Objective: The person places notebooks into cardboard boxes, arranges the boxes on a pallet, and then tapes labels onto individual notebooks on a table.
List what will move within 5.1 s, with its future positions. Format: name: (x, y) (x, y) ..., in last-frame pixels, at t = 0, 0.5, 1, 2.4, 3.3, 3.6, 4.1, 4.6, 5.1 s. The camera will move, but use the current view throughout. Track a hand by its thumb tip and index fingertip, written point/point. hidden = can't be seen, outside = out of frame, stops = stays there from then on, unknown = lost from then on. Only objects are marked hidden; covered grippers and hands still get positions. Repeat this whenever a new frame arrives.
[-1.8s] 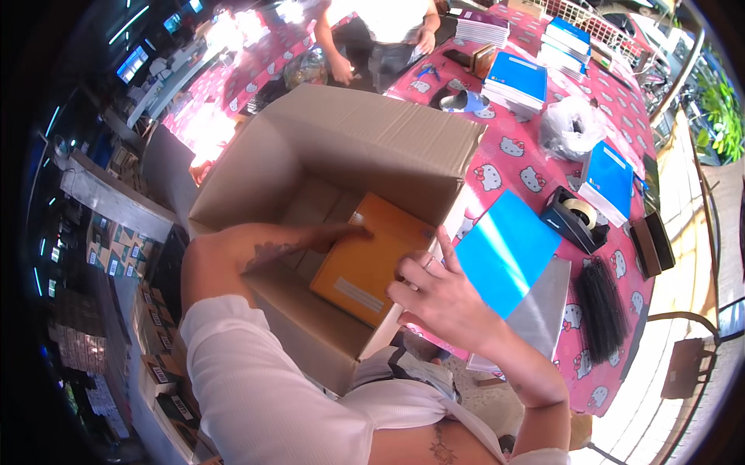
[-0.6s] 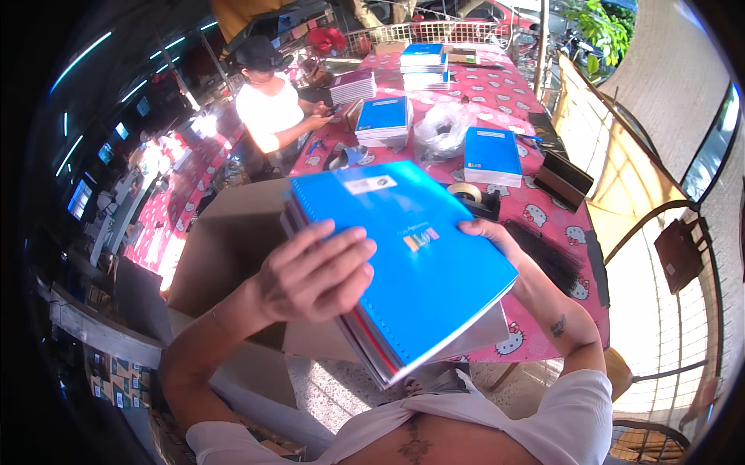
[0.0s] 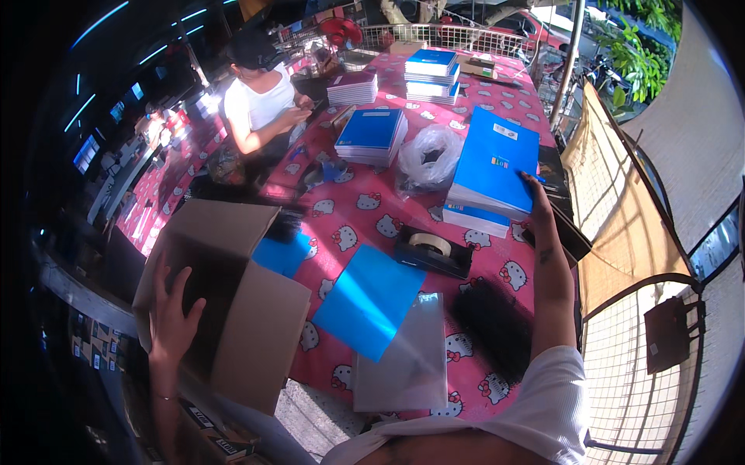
stack of notebooks: (496, 165) (503, 192) (409, 247) hidden hidden hidden hidden hidden hidden
open cardboard box: (219, 296) (210, 303) (125, 395) (86, 376) (136, 363) stops
left hand: (196, 304)/(185, 268) (255, 335)/(237, 306) (135, 437)/(118, 428) (93, 402)/(87, 397) (152, 441)/(157, 450) (156, 459)/outside (158, 462)/outside outside outside
right hand: (524, 174)/(518, 173) (530, 174)/(524, 172) (324, 224)/(320, 204) (152, 315)/(156, 311) (131, 414)/(133, 413) (145, 443)/(142, 438) stops

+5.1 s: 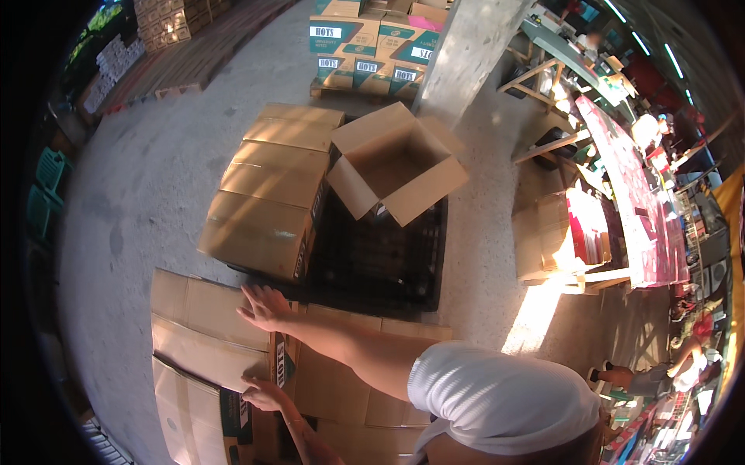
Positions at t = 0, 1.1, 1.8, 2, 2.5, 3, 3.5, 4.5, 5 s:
closed HOTS cardboard box: (218, 329) (231, 335) (246, 344) (286, 357) (404, 343) (419, 400) (449, 412) (474, 444) outside
left hand: (241, 375)/(253, 389) (242, 408)/(254, 410) (239, 404)/(249, 409) (244, 398)/(251, 406) (311, 311)/(300, 319) (359, 443)/(357, 446) (360, 428)/(352, 427) (405, 426)/(409, 422) (607, 431)/(598, 433)
right hand: (239, 308)/(247, 287) (200, 262)/(202, 228) (230, 270)/(230, 239) (308, 287)/(316, 262) (465, 339)/(472, 331) (420, 326)/(434, 313) (493, 340)/(490, 350) (499, 417)/(486, 421) outside

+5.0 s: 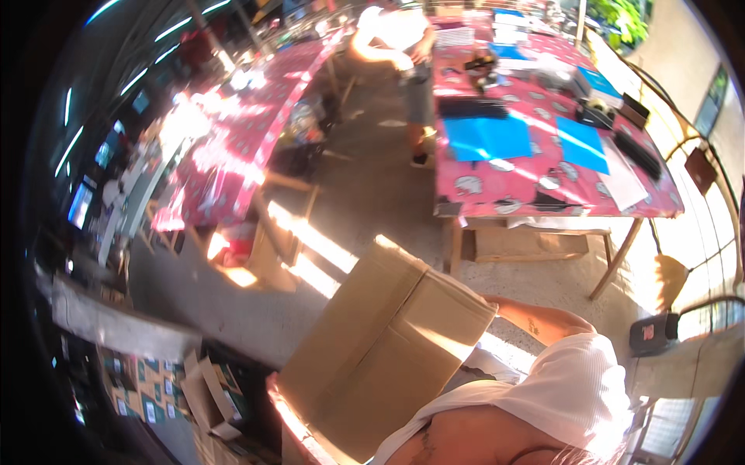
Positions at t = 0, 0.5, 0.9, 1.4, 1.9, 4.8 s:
closed HOTS cardboard box: (378, 355) (488, 185) (516, 157) (512, 156) (493, 146) (559, 132)
left hand: (263, 375)/(278, 373) (355, 132)/(368, 142) (428, 84)/(429, 92) (418, 90)/(422, 98) (385, 133)/(398, 138) unknown
right hand: (453, 302)/(453, 315) (562, 219)/(552, 230) (588, 193)/(581, 203) (604, 144)/(600, 153) (579, 168)/(571, 164) unknown

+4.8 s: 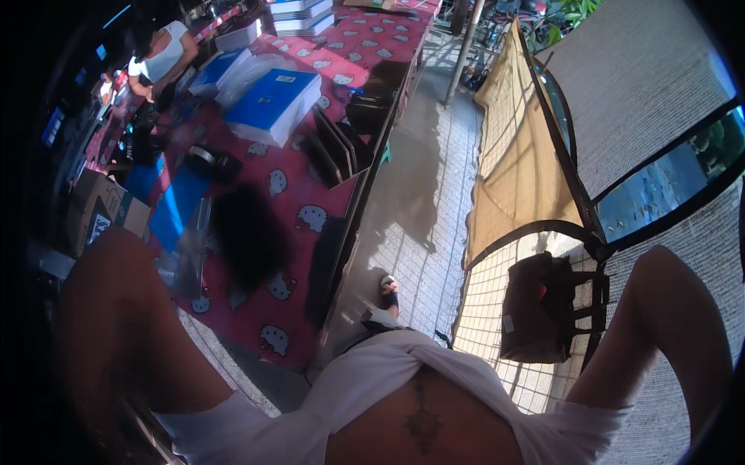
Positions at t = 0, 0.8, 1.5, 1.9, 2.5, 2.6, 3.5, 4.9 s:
blue notebook: hidden (271, 95) (272, 96) (299, 98) (320, 88) (327, 89) (328, 126) (335, 90)
blue-handled pliers: hidden (350, 84) (337, 76) hidden hidden hidden (345, 73) (345, 73)

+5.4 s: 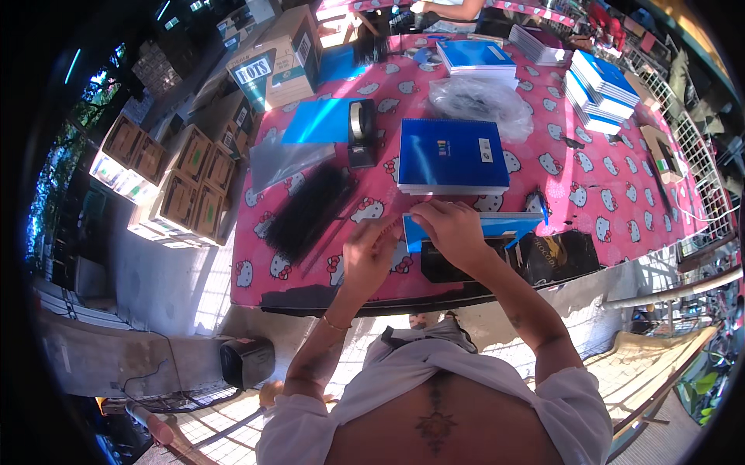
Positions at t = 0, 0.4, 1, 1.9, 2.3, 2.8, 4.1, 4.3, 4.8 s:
blue notebook: (473, 228) (473, 228) (474, 229) (477, 224) (468, 225) (472, 224) (489, 224) (471, 221) (468, 221)
black spiral binding coil: (378, 230) (381, 230) (396, 218) (418, 210) (423, 214) (443, 209) (489, 215) (480, 206) (476, 208)
left hand: (392, 232)/(394, 217) (398, 230)/(398, 217) (402, 225)/(405, 211) (427, 233)/(412, 204) (429, 249)/(408, 216) (422, 219)/(410, 188) (463, 236)/(450, 207) (476, 243)/(462, 209) (478, 262)/(471, 220)
right hand: (419, 220)/(419, 212) (417, 219)/(421, 215) (420, 225)/(419, 215) (437, 219)/(431, 210) (434, 218)/(429, 209) (471, 225)/(462, 204) (513, 234)/(510, 196) (500, 242)/(492, 226) (497, 234)/(489, 214)

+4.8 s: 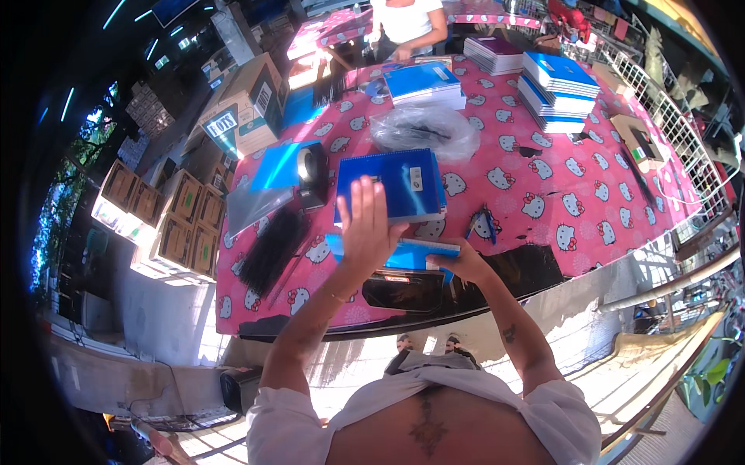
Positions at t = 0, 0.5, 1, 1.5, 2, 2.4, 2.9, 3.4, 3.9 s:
blue notebook: (393, 252) (394, 253) (389, 254) (395, 263) (407, 261) stops
left hand: (417, 289)/(405, 249) (432, 261)/(410, 219) (447, 267)/(429, 226) (442, 250)/(433, 223) (378, 463)/outside outside outside (424, 443)/(460, 444) (472, 304)/(464, 282)
right hand: (427, 261)/(420, 243) (428, 255)/(421, 244) (427, 256)/(418, 241) (448, 250)/(438, 228) (597, 367)/(586, 380) (617, 405)/(606, 419) (630, 443)/(614, 459) (552, 386)/(539, 394) (495, 241)/(493, 235)

